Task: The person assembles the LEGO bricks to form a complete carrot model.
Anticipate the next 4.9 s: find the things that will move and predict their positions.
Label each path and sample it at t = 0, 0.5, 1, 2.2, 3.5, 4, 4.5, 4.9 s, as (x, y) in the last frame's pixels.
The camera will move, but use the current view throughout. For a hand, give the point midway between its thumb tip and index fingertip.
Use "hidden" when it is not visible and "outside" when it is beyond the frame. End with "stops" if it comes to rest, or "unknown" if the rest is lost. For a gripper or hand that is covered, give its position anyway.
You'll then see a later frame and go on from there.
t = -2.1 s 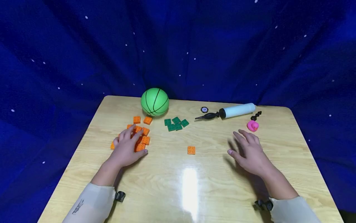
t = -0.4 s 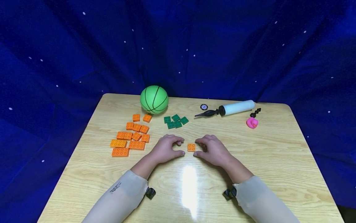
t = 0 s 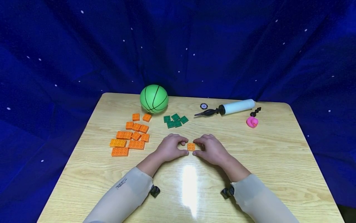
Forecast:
left hand: (190, 145) (192, 145) (192, 145) (164, 144) (131, 150) (121, 153) stops

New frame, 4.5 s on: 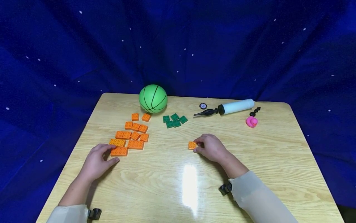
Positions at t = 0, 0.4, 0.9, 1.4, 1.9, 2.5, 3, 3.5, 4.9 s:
long orange brick: (119, 152) (120, 154) (121, 154) (127, 150) (140, 145) (155, 142) (167, 142) (177, 143) (191, 143)
left hand: (121, 151) (122, 153) (124, 153) (129, 150) (142, 145) (157, 142) (169, 142) (177, 142) (190, 143)

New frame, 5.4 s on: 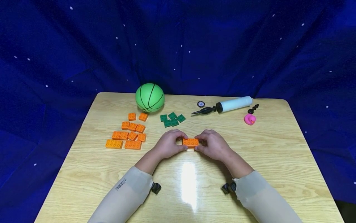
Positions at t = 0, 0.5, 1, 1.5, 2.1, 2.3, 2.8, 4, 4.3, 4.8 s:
left hand: (190, 142) (189, 142) (189, 143) (190, 141) (187, 140) (183, 139) (167, 136) (131, 137) (126, 139) (122, 143)

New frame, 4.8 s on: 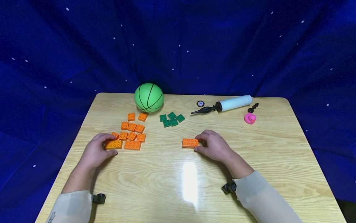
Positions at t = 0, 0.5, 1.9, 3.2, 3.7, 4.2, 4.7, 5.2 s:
long yellow-orange brick: (113, 144) (113, 146) (124, 142) (154, 139) (166, 140) (173, 141) (176, 140) (179, 140)
left hand: (121, 143) (118, 144) (128, 142) (159, 139) (170, 140) (178, 141) (180, 141) (183, 141)

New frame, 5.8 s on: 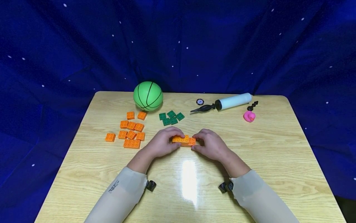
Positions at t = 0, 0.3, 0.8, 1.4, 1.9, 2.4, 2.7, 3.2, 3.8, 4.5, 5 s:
left hand: (185, 140) (186, 140) (186, 140) (185, 140) (184, 139) (179, 138) (171, 137) (154, 136) (139, 139) (138, 143) (138, 145)

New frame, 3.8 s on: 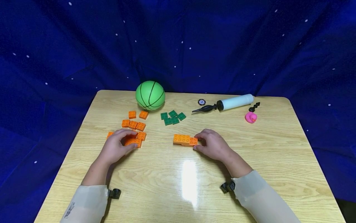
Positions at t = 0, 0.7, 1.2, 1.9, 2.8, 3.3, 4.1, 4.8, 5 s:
long orange brick: (133, 142) (133, 142) (133, 146) (138, 143) (166, 136) (176, 137) (183, 137) (186, 137) (186, 137)
left hand: (141, 139) (139, 142) (139, 144) (145, 143) (171, 136) (181, 137) (188, 137) stops

